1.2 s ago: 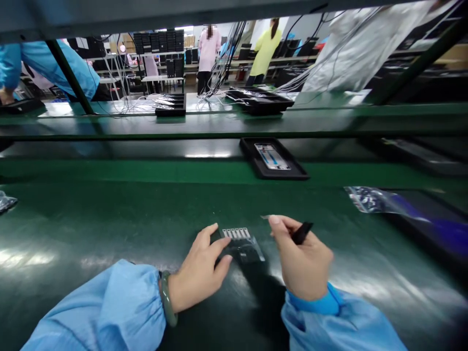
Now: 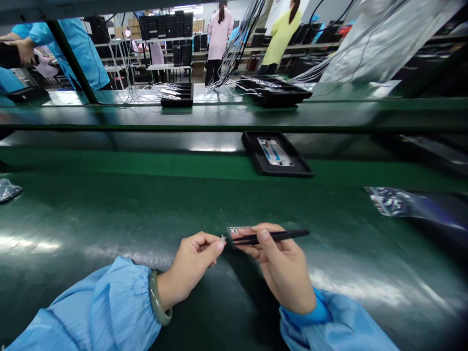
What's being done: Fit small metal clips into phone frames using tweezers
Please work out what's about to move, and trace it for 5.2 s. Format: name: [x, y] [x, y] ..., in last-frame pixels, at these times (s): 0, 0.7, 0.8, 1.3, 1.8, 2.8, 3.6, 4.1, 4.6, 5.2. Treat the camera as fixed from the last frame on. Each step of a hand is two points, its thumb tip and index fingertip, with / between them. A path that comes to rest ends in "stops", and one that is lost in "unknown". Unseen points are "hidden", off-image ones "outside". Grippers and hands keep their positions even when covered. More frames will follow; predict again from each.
black tweezers: [271, 237] [299, 227] [297, 224] [318, 226] [307, 223] [182, 220] [193, 217] [188, 221] [186, 226] [184, 225]
small metal clip: [223, 239] [257, 223] [264, 222] [275, 223] [262, 213] [159, 235] [164, 229] [158, 238] stops
black tray with phone frame: [276, 154] [276, 154] [276, 154] [272, 152] [211, 161] [173, 273] stops
left hand: [225, 243]/[223, 248] [221, 230]/[225, 229] [226, 214]/[230, 211] [258, 178]/[257, 170] [200, 186]/[200, 184] [148, 264]/[154, 258] [160, 238]/[160, 246] [152, 266]/[151, 249] [154, 270]/[155, 254] [152, 267]/[156, 254]
right hand: [259, 229]/[254, 229] [291, 213]/[282, 217] [295, 210]/[287, 216] [306, 211]/[295, 216] [291, 216]/[289, 215] [167, 221]/[178, 220] [174, 217]/[184, 218] [169, 224]/[177, 225] [167, 230]/[173, 232] [167, 230]/[171, 232]

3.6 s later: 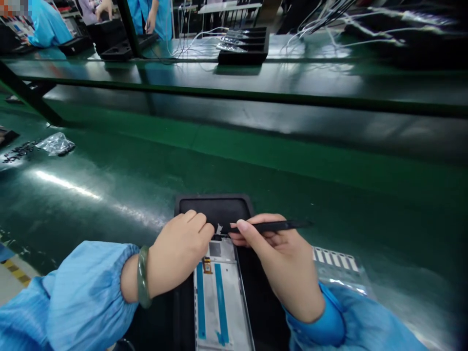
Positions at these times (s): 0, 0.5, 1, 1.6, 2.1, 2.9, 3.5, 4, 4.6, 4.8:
black tweezers: [267, 227] [258, 230] [250, 233] [247, 232] [246, 234] [246, 219] [243, 228] stops
small metal clip: [219, 229] [210, 237] [208, 238] [207, 239] [207, 237] stops
left hand: [206, 233]/[206, 241] [198, 266]/[197, 245] [199, 270]/[200, 250] [197, 265]/[201, 251] [197, 259]/[209, 248] [209, 263]/[211, 245] [209, 264]/[211, 241] stops
right hand: [238, 220]/[248, 222] [228, 226]/[235, 228] [221, 230]/[227, 234] [221, 231]/[225, 233] [221, 231]/[224, 233] [216, 220]/[221, 218] [217, 228]/[218, 225] stops

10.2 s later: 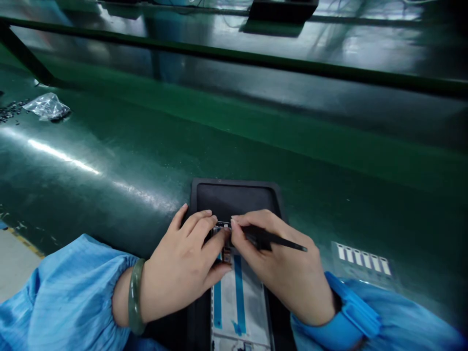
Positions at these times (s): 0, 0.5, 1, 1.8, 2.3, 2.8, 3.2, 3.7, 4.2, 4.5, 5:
black tweezers: [268, 237] [273, 227] [273, 226] [270, 232] outside hidden hidden hidden hidden outside outside
black tray with phone frame: [239, 272] [239, 272] [239, 272] [239, 272] [244, 292] [255, 143] [338, 29] stops
black tray with yellow-tagged phone frame: hidden hidden hidden outside outside outside outside [344, 175] [263, 264] [266, 292] [266, 292]
left hand: [227, 261]/[228, 230] [228, 261]/[230, 229] [227, 261]/[230, 232] [220, 262]/[224, 241] [330, 315]/[274, 268] [230, 162]/[226, 162] [216, 127]/[210, 113] [245, 150]/[245, 133] [247, 181]/[253, 160] [268, 204]/[268, 189] [356, 284]/[343, 252]
right hand: [235, 224]/[236, 226] [240, 218]/[241, 218] [239, 219]/[242, 219] [242, 221]/[240, 222] [451, 199]/[415, 187] outside [440, 173]/[431, 161] [328, 232]/[299, 209] outside outside outside/[465, 269]

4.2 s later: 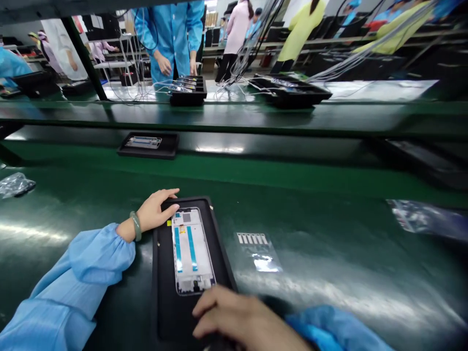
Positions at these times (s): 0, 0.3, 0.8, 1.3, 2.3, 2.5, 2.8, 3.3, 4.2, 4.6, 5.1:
black tweezers: hidden [308, 242] [313, 240] [281, 248] [319, 263] [322, 262] [319, 262] [325, 264] [302, 283] [300, 262] [303, 257]
clear plastic sheet of metal clips: [257, 248] [257, 248] [257, 248] [259, 244] [266, 260] [269, 259] [268, 261] [273, 264] [262, 266] [265, 252] [259, 256]
black tray with yellow-tagged phone frame: [192, 261] [197, 284] stops
left hand: [177, 205]/[179, 191] [187, 217]/[190, 207] [256, 258]/[245, 239] [255, 246]/[254, 244] [269, 251]/[261, 246] [274, 254]/[263, 242] [276, 252]/[263, 250] [278, 256]/[270, 251] [260, 268]/[257, 265] [265, 253]/[253, 243] [273, 283]/[268, 236]
right hand: [203, 345]/[195, 338] [301, 227]/[282, 234] [294, 230]/[282, 225] [268, 248]/[260, 235] [274, 251]/[266, 252] [276, 250]/[270, 250] [275, 253]/[270, 253] [278, 257]/[271, 254] [274, 269]/[261, 264] [267, 253]/[265, 234] [268, 249]/[264, 240]

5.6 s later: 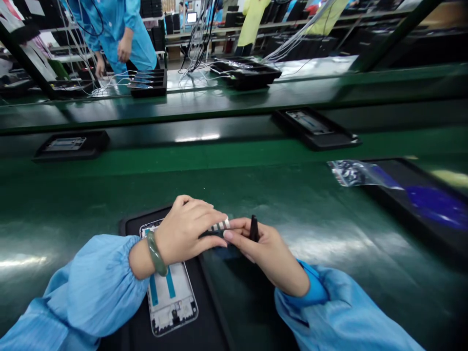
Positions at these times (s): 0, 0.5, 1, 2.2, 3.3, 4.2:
black tweezers: [254, 230] [254, 241] [253, 248] [256, 238] [289, 212] [258, 201]
clear plastic sheet of metal clips: [220, 228] [220, 241] [215, 250] [226, 242] [225, 225] [224, 223]
left hand: [231, 246]/[227, 219] [228, 242]/[231, 231] [224, 237]/[227, 240] [226, 237]/[228, 223] [248, 298]/[237, 250] [261, 279]/[235, 245]
right hand: [223, 230]/[222, 228] [226, 237]/[215, 236] [223, 245]/[213, 246] [226, 236]/[214, 235] [271, 202]/[261, 206] [239, 197]/[245, 196]

